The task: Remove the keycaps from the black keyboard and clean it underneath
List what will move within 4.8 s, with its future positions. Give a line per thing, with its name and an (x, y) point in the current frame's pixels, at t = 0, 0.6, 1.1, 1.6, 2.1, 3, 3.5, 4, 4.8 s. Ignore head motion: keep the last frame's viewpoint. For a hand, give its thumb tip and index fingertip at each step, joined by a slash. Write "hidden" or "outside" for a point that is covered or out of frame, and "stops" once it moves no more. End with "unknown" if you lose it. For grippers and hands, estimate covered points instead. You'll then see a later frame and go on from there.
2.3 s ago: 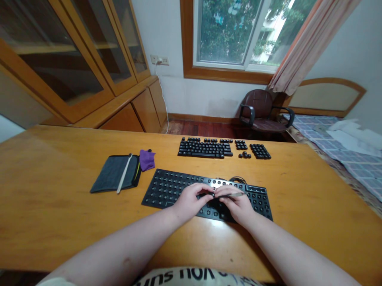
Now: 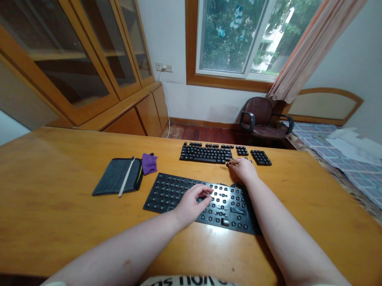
wire keycap puller: (232, 164) (232, 163) (231, 163) (235, 158) (233, 197) (237, 216) (231, 212) (231, 212) (254, 199)
black keycap: (225, 222) (225, 222) (225, 222) (225, 222) (225, 222) (225, 222) (225, 222) (223, 219) (231, 203)
left hand: (210, 198)/(213, 192) (211, 199)/(213, 195) (211, 199)/(214, 196) (214, 208)/(219, 203) (224, 233)/(224, 198) unknown
right hand: (230, 165)/(232, 165) (230, 164)/(231, 163) (230, 163)/(230, 162) (234, 155)/(232, 160) (224, 201)/(228, 207) (231, 233)/(227, 226) (228, 220)/(225, 220) (228, 216)/(225, 220) (243, 204)/(237, 204)

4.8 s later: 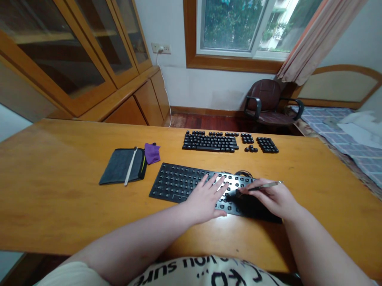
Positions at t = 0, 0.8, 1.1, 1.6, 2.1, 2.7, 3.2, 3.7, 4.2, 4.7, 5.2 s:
wire keycap puller: (260, 187) (243, 187) (241, 189) (239, 189) (238, 190) (239, 186) (242, 195) (248, 187) (229, 197) (242, 151) (242, 151)
black keycap: (238, 192) (222, 190) (222, 192) (221, 194) (221, 195) (221, 191) (221, 194) (219, 184) (219, 189) (238, 151) (237, 151)
left hand: (229, 216)/(229, 185) (221, 195)/(224, 190) (221, 194)/(226, 190) (222, 199)/(226, 190) (221, 199)/(226, 192) (220, 196)/(226, 188) (219, 192)/(225, 191) (220, 187)/(218, 182) (222, 195)/(218, 187) (221, 188)/(219, 184) (220, 186)/(219, 183)
right hand: (249, 192)/(242, 191) (234, 189)/(229, 190) (233, 191)/(229, 190) (232, 191)/(228, 190) (231, 193)/(228, 193) (231, 189)/(228, 189) (233, 199)/(230, 198) (241, 187)/(236, 192) (227, 194)/(222, 190) (241, 153)/(241, 152) (239, 153)/(239, 152)

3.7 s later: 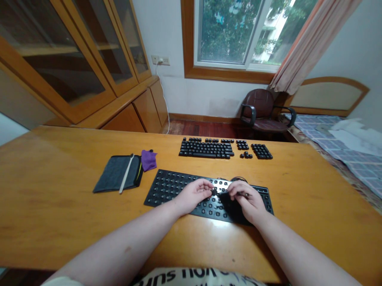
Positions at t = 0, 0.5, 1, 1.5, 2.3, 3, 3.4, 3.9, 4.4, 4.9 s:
wire keycap puller: (242, 194) (224, 204) (238, 158) (237, 157) (247, 153) (240, 151) (239, 155) (238, 158) (235, 154) (234, 154)
black keycap: (214, 191) (214, 196) (233, 157) stops
left hand: (215, 194)/(213, 189) (217, 202)/(214, 194) (216, 194)/(215, 191) (215, 193)/(214, 190) (215, 195)/(215, 192) stops
right hand: (235, 194)/(231, 198) (223, 201)/(217, 197) (236, 159)/(237, 158) (234, 159)/(235, 158) (246, 155)/(242, 153) (240, 155)/(241, 161) (239, 160)/(239, 162) (239, 164)/(240, 164) (236, 161)/(238, 160) (236, 161)/(236, 159)

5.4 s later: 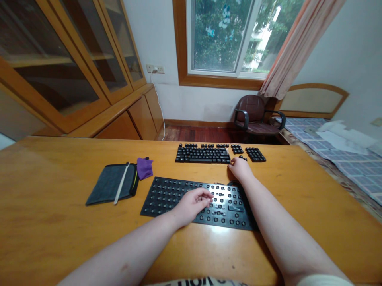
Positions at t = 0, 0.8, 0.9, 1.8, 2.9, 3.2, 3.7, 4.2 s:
wire keycap puller: (229, 157) (236, 150) (235, 150) (231, 152) (253, 144) (259, 142) (249, 151) (273, 141)
right hand: (229, 165)/(231, 163) (239, 157)/(236, 159) (238, 158)/(235, 159) (235, 159)/(233, 161) unknown

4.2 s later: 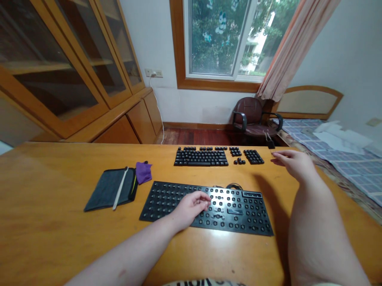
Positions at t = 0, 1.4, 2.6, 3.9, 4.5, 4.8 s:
wire keycap puller: (270, 144) (277, 191) stops
pale toothbrush: (120, 188) (120, 188) (166, 196) (207, 200) (222, 199) (267, 202)
left hand: (209, 205)/(210, 202) (158, 209)/(151, 195) (161, 210)/(165, 207) (166, 238)/(170, 217) (165, 236)/(170, 217) (165, 234)/(170, 217)
right hand: (273, 156)/(272, 156) (257, 205)/(261, 194) (228, 217)/(220, 211) (218, 205)/(207, 200) (235, 202)/(224, 199) (273, 203)/(264, 203)

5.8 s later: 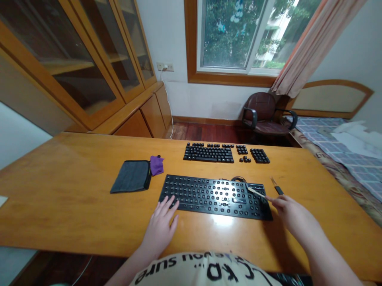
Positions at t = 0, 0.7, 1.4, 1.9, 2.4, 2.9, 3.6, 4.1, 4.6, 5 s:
pale toothbrush: (264, 196) (284, 200) (270, 196) (233, 188) (198, 181) (172, 180) (183, 177) (191, 178) (196, 174) (199, 182)
right hand: (279, 204)/(267, 200) (292, 209)/(281, 205) (282, 204)/(272, 199) (241, 189)/(234, 189) (202, 183)/(198, 182) (179, 180)/(173, 178) (189, 175)/(185, 175) (196, 177)/(193, 177) (200, 177)/(196, 176) (206, 181)/(202, 180)

